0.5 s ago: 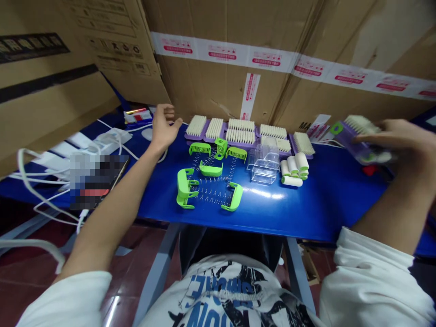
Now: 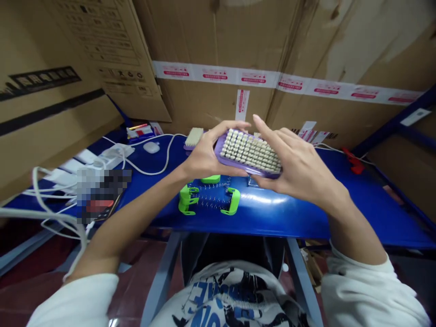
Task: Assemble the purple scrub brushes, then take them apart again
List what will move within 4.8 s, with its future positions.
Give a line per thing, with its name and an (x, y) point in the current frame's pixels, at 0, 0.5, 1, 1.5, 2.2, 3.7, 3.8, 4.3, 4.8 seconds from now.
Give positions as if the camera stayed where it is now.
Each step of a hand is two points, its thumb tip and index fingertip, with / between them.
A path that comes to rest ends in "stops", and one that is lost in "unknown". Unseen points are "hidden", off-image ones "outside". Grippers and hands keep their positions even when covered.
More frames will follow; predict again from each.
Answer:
purple scrub brush body: (249, 153) (160, 109) (190, 132) (223, 152) (258, 169) (311, 166) (314, 169) (299, 181) (296, 183)
white roller with green ends: hidden (206, 103) (221, 131) (260, 160) (292, 187) hidden hidden hidden hidden
clear plastic cover: hidden (342, 166) (262, 190) (256, 191) stops
green plastic clip with spring: hidden (151, 140) hidden hidden hidden (198, 167) (205, 179) (222, 188) (226, 189)
left hand: (244, 182)/(244, 126) (170, 129)/(159, 109) (191, 144)/(184, 125) (220, 174)/(212, 135) (234, 175)/(251, 137) (227, 190)/(220, 157) (228, 192)/(214, 172) (232, 194)/(223, 187) (237, 193)/(228, 187)
right hand: (256, 172)/(250, 117) (309, 176)/(330, 137) (266, 203)/(251, 198) (249, 195)/(270, 147) (258, 188)/(278, 160) (315, 185)/(329, 154) (316, 188)/(332, 160) (301, 196)/(315, 172) (299, 200)/(312, 175)

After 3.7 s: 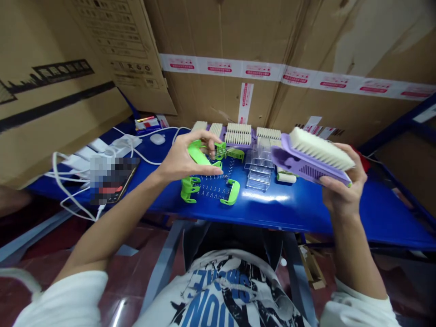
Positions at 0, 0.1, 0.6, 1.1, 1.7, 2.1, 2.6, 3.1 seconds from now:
purple scrub brush body: (312, 158) (315, 162) (300, 174) (296, 176) (266, 184) (297, 195) (272, 198) (276, 199)
white roller with green ends: hidden hidden hidden hidden (306, 200) (345, 197) (293, 190) (298, 193)
green plastic clip with spring: (200, 154) (207, 168) (223, 179) (228, 180) (228, 183) stops
left hand: (227, 177)/(222, 147) (228, 180)/(216, 162) (233, 184)/(225, 178) (239, 184)/(230, 178) (262, 213)/(254, 159) (285, 216)/(266, 181) (287, 208)/(282, 193) (292, 203)/(298, 199)
right hand: (314, 177)/(331, 147) (316, 180)/(334, 153) (301, 189)/(317, 166) (298, 193)/(313, 169) (277, 209)/(298, 169) (316, 214)/(319, 190) (282, 203)/(277, 182) (288, 200)/(293, 185)

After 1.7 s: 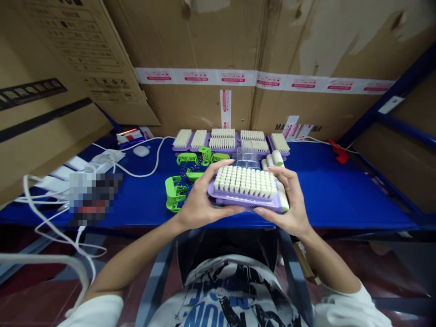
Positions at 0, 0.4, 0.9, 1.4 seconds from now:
purple scrub brush body: (244, 186) (272, 193) (250, 199) (253, 200)
white roller with green ends: (281, 197) (310, 190) (268, 189) (273, 191)
left hand: (242, 215)/(230, 163) (262, 215)/(246, 183) (266, 207)/(256, 193) (270, 202)/(270, 197)
right hand: (257, 210)/(272, 168) (289, 209)/(290, 185) (259, 202)/(255, 183) (266, 199)/(267, 184)

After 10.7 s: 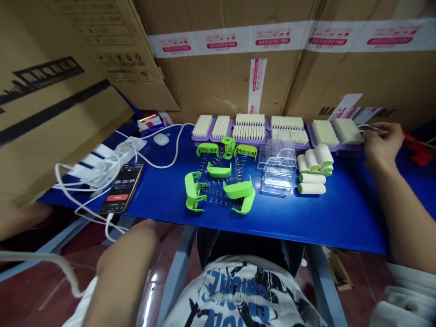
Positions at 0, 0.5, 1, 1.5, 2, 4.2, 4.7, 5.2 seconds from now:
right hand: (364, 139)/(370, 128) (365, 138)/(373, 127) (373, 134)/(382, 125) (374, 135)/(388, 124) (375, 136)/(388, 122) unknown

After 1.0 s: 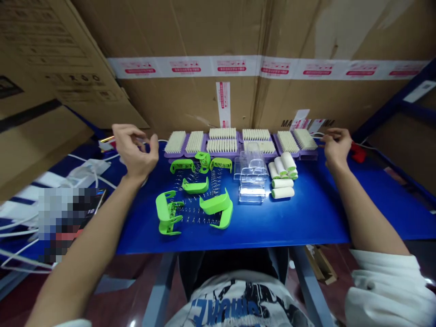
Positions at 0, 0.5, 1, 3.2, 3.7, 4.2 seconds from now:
left hand: (153, 134)/(142, 138) (160, 141)/(161, 143) (165, 141)/(159, 143) unknown

